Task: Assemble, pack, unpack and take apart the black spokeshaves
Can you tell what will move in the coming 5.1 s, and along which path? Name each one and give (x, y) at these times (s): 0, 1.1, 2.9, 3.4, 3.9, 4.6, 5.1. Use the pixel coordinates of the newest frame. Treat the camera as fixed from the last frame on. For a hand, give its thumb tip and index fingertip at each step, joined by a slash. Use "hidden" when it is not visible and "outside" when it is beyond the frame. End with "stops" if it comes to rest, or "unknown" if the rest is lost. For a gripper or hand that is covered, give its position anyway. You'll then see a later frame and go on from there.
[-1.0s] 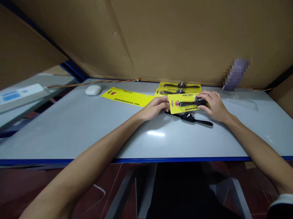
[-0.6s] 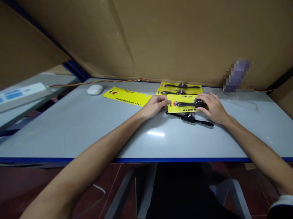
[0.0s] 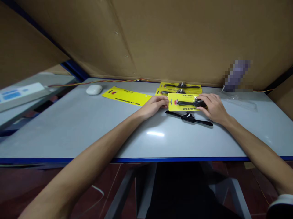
black spokeshave: (199, 103) (197, 103) (198, 104) (196, 105) (197, 108) stops
yellow backing card: (190, 102) (188, 103) (176, 99) (168, 96) (157, 99) (159, 101) (146, 97)
left hand: (172, 102)/(168, 104) (170, 102)/(169, 102) (154, 87)/(152, 91) (141, 81)/(141, 87) (109, 77)/(113, 77) (156, 94)/(156, 93) (146, 89)/(145, 90)

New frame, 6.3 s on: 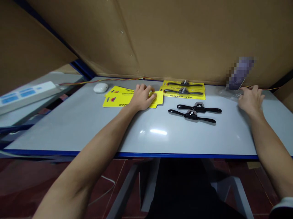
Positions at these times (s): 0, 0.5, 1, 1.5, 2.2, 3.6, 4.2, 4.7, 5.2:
black spokeshave: (199, 109) (199, 109) (196, 108) (194, 109) (193, 109) (192, 108) stops
yellow backing card: (133, 99) (126, 99) (128, 96) (127, 99) stops
left hand: (155, 94)/(154, 92) (150, 89)/(149, 90) (155, 92)/(150, 91) (154, 90)/(151, 94) (174, 103)/(177, 96) (173, 105)/(171, 103) (172, 107)/(172, 101) (171, 107)/(172, 101) (174, 103)/(173, 101)
right hand: (240, 96)/(238, 90) (223, 94)/(223, 90) (201, 109)/(199, 106) (198, 124)/(199, 112) (199, 118)/(198, 111) (202, 108)/(198, 109) (199, 115)/(196, 110) (199, 115)/(197, 112) (210, 100)/(206, 101)

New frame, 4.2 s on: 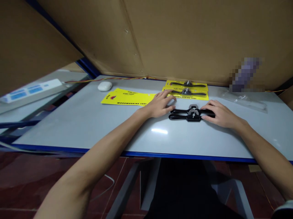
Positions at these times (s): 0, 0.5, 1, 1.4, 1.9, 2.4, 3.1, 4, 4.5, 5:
black spokeshave: (186, 92) (186, 92) (188, 93) (193, 95) (196, 98) (198, 95) (197, 91) (198, 95) stops
yellow backing card: (185, 94) (185, 94) (186, 94) (191, 96) (194, 99) (195, 97) (193, 92) (194, 93) stops
clear plastic blister cover: (187, 92) (187, 92) (188, 93) (193, 95) (197, 98) (198, 95) (197, 91) (198, 94) stops
left hand: (174, 107)/(175, 101) (173, 107)/(175, 101) (176, 103)/(176, 101) (176, 101)/(178, 101) (172, 95)/(173, 96) (167, 93)/(166, 101) (167, 89)/(170, 94) (174, 96)/(172, 88) (174, 93)/(173, 91) (172, 91)/(172, 93)
right hand: (202, 116)/(199, 111) (202, 116)/(199, 113) (213, 101)/(209, 102) (211, 99)/(205, 94) (208, 104)/(206, 101) (213, 98)/(209, 97) (215, 97)/(210, 91) (207, 104)/(209, 85) (206, 105)/(207, 90) (207, 107)/(208, 96)

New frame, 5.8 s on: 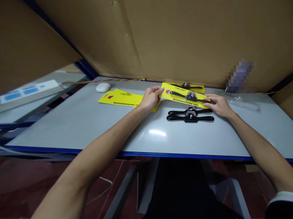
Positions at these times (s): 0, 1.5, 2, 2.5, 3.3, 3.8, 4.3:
black spokeshave: (191, 97) (192, 99) (192, 99) (192, 99) (192, 99) (191, 101) (192, 103)
yellow backing card: (186, 96) (131, 91) (134, 94) (131, 95) (131, 97) stops
clear plastic blister cover: (192, 96) (192, 83) (236, 97) (237, 98) (238, 100) stops
left hand: (163, 90)/(164, 93) (97, 81)/(105, 80) (132, 83)/(133, 84) (156, 96)/(155, 88) (155, 94)/(155, 91) (155, 92)/(155, 95) (155, 90)/(156, 91)
right hand: (203, 104)/(202, 100) (213, 97)/(211, 94) (249, 99)/(246, 96) unknown

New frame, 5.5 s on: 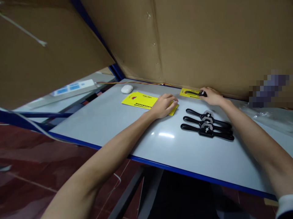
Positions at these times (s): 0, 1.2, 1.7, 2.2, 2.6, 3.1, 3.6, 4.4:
black spokeshave: (202, 94) (205, 99) (206, 102) (208, 107) (208, 107) (207, 107) (207, 108) (207, 112)
yellow backing card: (198, 94) (197, 96) (178, 92) (162, 97) (150, 100) (149, 100) (148, 98) (150, 101)
clear plastic blister cover: (202, 94) (206, 98) (207, 100) (235, 85) (259, 113) (266, 117) stops
left hand: (177, 101)/(178, 103) (182, 98)/(180, 94) (158, 83)/(160, 85) unknown
right hand: (200, 98)/(199, 91) (202, 105)/(200, 94) (203, 107)/(202, 99) (234, 92)/(234, 80) (261, 112)/(256, 110) (229, 116)/(226, 114) (222, 115)/(220, 112) (223, 118)/(219, 116)

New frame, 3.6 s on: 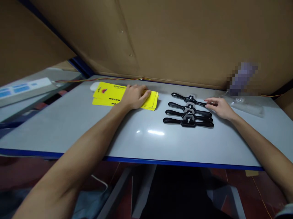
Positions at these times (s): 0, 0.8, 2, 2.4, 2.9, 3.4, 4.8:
black spokeshave: (188, 122) (188, 122) (188, 122) (188, 122) (188, 125) (188, 127) (185, 128)
left hand: (150, 92)/(148, 94) (162, 102)/(161, 95) (171, 99)/(168, 105) (173, 105)/(170, 110) (183, 127)/(180, 127) (184, 123)/(181, 126) (181, 131)/(180, 127)
right hand: (204, 105)/(203, 103) (205, 108)/(202, 107) (205, 106)/(203, 104) (202, 109)/(201, 109) (188, 126)/(193, 128) (189, 128)/(191, 130) (190, 129)/(186, 132)

